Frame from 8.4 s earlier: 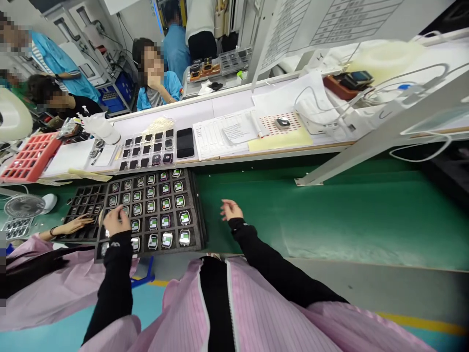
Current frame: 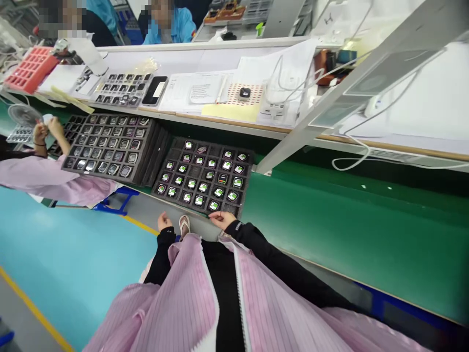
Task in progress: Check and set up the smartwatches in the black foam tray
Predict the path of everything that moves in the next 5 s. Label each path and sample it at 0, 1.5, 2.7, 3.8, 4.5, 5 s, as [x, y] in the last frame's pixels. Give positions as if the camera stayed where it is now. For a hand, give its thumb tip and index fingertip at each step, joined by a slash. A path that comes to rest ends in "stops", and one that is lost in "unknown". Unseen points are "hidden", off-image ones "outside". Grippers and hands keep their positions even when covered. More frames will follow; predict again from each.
right hand: [210, 220]/[208, 219] [186, 201]/[187, 201] [189, 201]/[188, 199] [188, 199]/[190, 201] [184, 195]/[185, 196] [184, 187]/[187, 187]

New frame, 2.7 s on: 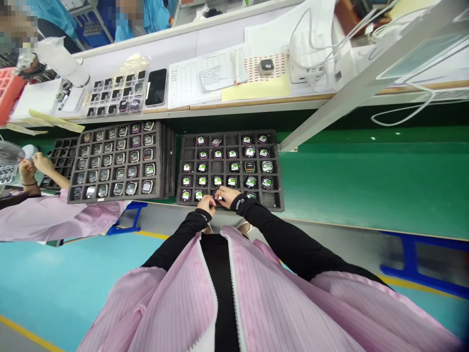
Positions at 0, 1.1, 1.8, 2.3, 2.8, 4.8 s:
clear protective film: hidden hidden [219, 196] [230, 193] [229, 195] [245, 172]
left hand: [212, 209]/[214, 207] [211, 207]/[215, 206] [221, 192]/[220, 194] [230, 195]/[227, 193] [228, 196]/[226, 196] [253, 175]/[243, 180]
right hand: [220, 201]/[217, 199] [220, 199]/[221, 200] [221, 196]/[220, 197] [231, 188]/[232, 187] [234, 191]/[231, 191] [271, 176]/[263, 181]

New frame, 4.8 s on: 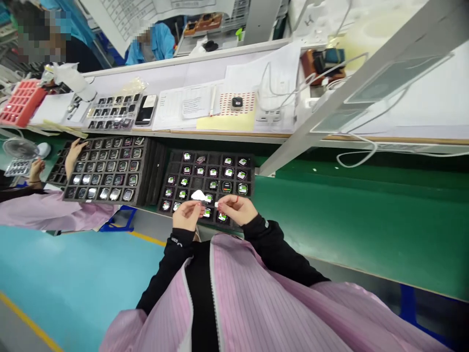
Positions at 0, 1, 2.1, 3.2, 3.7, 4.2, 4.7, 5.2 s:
smartwatch with green screen: [192, 209] hidden hidden [194, 210] [196, 206] [200, 206] [227, 200] [225, 199]
clear protective film: [200, 197] [202, 204] [248, 190] [216, 210] [230, 216] [247, 224] [245, 207] [247, 207]
left hand: [202, 202]/[200, 203] [202, 202]/[198, 203] [209, 207]/[207, 206] [197, 217]/[193, 207] [200, 211]/[195, 202] [207, 211]/[202, 200] [235, 217]/[232, 186] [230, 215]/[226, 185]
right hand: [218, 204]/[218, 205] [206, 206]/[201, 206] [254, 188]/[255, 190] [214, 210]/[217, 211] [230, 211]/[232, 212] [251, 218]/[254, 220] [256, 208]/[253, 203] [256, 208]/[254, 208]

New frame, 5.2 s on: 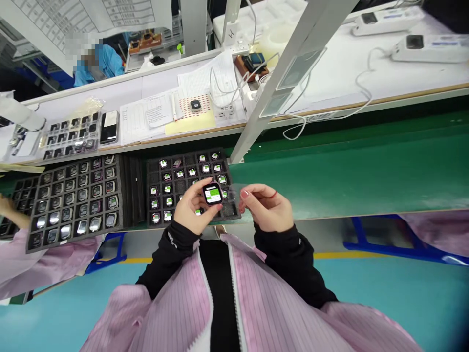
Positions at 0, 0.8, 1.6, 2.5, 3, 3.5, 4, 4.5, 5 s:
smartwatch with green screen: [213, 194] [186, 215] hidden hidden hidden hidden hidden hidden hidden
smartwatch with green screen: [198, 211] [198, 211] [218, 208] [217, 207] [214, 208] [212, 209] [212, 209] [208, 213] [186, 228]
clear protective film: [234, 194] [233, 197] [221, 200] [217, 205] [215, 206] [212, 207] [212, 208] [208, 212] [186, 227]
left hand: [222, 206]/[209, 180] [190, 222]/[186, 209] [229, 223]/[218, 194] [227, 220]/[216, 193] [225, 220]/[214, 194] [223, 221]/[212, 196] [223, 221]/[213, 196] [217, 224]/[208, 200] [195, 238]/[188, 214]
right hand: [242, 192]/[240, 193] [237, 196]/[240, 198] [225, 201]/[229, 203] [218, 204]/[225, 208] [216, 206]/[221, 209] [213, 207]/[218, 211] [214, 207]/[219, 211] [208, 211]/[214, 215] [187, 226]/[192, 229]

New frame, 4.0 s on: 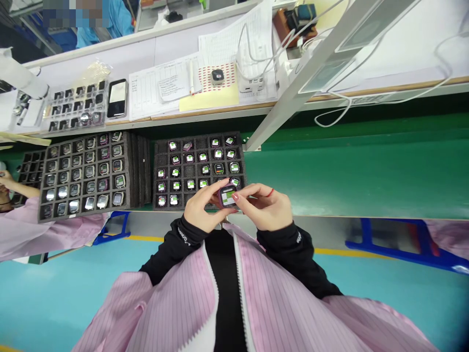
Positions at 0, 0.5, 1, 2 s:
smartwatch with green screen: [228, 196] [223, 199] [199, 212] [178, 212]
clear protective film: [229, 195] [222, 198] [197, 212] [175, 214]
left hand: [239, 210]/[229, 181] [232, 212]/[224, 186] [205, 224]/[199, 199] [182, 229]/[176, 198]
right hand: [231, 194]/[235, 198] [224, 197]/[228, 202] [198, 212]/[203, 214] [187, 212]/[185, 201]

